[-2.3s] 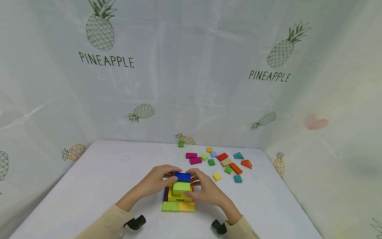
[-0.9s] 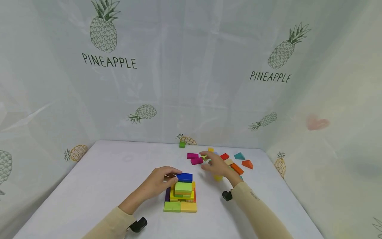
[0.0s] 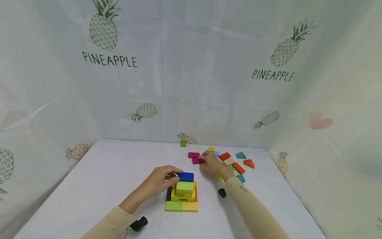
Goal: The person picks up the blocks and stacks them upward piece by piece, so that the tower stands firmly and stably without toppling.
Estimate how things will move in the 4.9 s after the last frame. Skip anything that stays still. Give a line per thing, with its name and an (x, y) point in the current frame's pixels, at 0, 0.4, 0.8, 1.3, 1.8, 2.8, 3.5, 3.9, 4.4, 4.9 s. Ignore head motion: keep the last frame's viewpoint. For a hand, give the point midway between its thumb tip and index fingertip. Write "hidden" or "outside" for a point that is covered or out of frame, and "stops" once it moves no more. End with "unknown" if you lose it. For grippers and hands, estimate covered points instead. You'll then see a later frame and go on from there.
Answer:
magenta rectangular block: (198, 161) (197, 163) (198, 166) (200, 168) (191, 181) (186, 184) stops
right hand: (199, 165) (200, 167) (200, 168) (203, 172) (195, 186) (189, 189) (188, 189) (188, 187) (188, 187) (198, 171)

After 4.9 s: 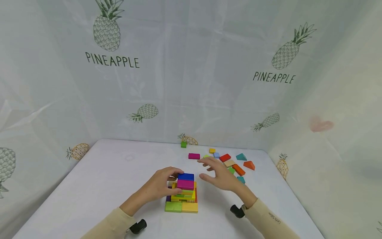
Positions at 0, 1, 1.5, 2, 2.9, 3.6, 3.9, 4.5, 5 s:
magenta rectangular block: (194, 156) (194, 158) (196, 165) (196, 165) (188, 176) stops
right hand: (198, 172) (193, 160) (196, 168) (196, 168) (190, 179) (188, 178) (190, 177) (223, 171) (230, 167)

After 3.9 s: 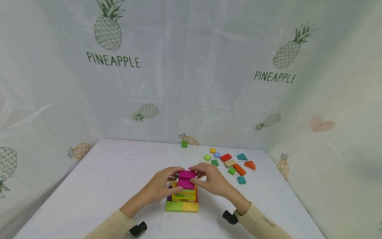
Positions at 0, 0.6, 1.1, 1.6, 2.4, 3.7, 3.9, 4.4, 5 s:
natural wood rectangular block: (230, 163) (230, 163) (229, 163) (225, 166) (212, 168) (189, 179) (188, 180) (188, 181) (190, 183)
right hand: (190, 177) (224, 171) (231, 167) (225, 170) (216, 173) (191, 184) (191, 185) (191, 187) (202, 164)

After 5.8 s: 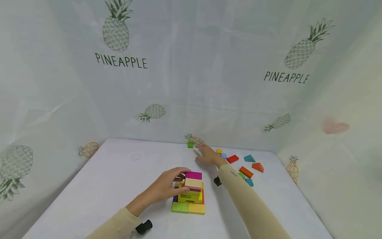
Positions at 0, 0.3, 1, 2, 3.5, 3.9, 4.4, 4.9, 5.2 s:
green square block: (190, 145) (190, 145) (190, 145) (195, 152) (201, 160) (200, 169) (197, 175) (195, 175) (193, 175)
right hand: (196, 154) (194, 153) (191, 152) (193, 159) (201, 162) (200, 172) (196, 178) stops

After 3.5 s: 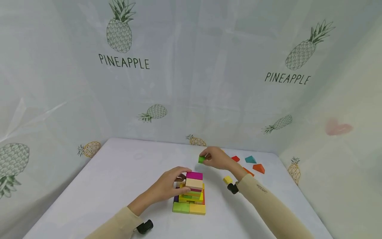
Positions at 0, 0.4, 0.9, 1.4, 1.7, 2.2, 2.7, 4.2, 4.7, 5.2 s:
green square block: (202, 159) (200, 168) (197, 174) (195, 174) (193, 174) stops
dark green square block: hidden hidden hidden (222, 166) (222, 166) (222, 166) (222, 166) (221, 168) (210, 169) (200, 175)
right hand: (202, 162) (200, 171) (196, 177) (195, 177) (193, 177) (192, 177) (193, 177) (221, 170) (210, 172) (200, 179)

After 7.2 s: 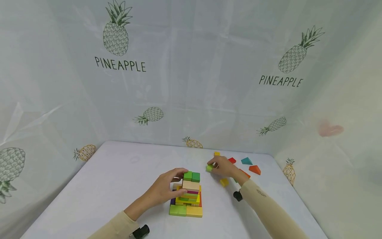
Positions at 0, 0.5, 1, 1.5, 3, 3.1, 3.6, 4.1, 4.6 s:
lime green square block: (209, 168) (210, 166) (196, 181) (191, 183) (187, 183) stops
light blue square block: (222, 159) (222, 159) (222, 159) (222, 159) (222, 159) (222, 159) (222, 159) (221, 160) (218, 167)
right hand: (210, 169) (211, 170) (196, 186) (192, 190) (199, 178) (206, 171) (221, 160) (221, 163) (218, 170)

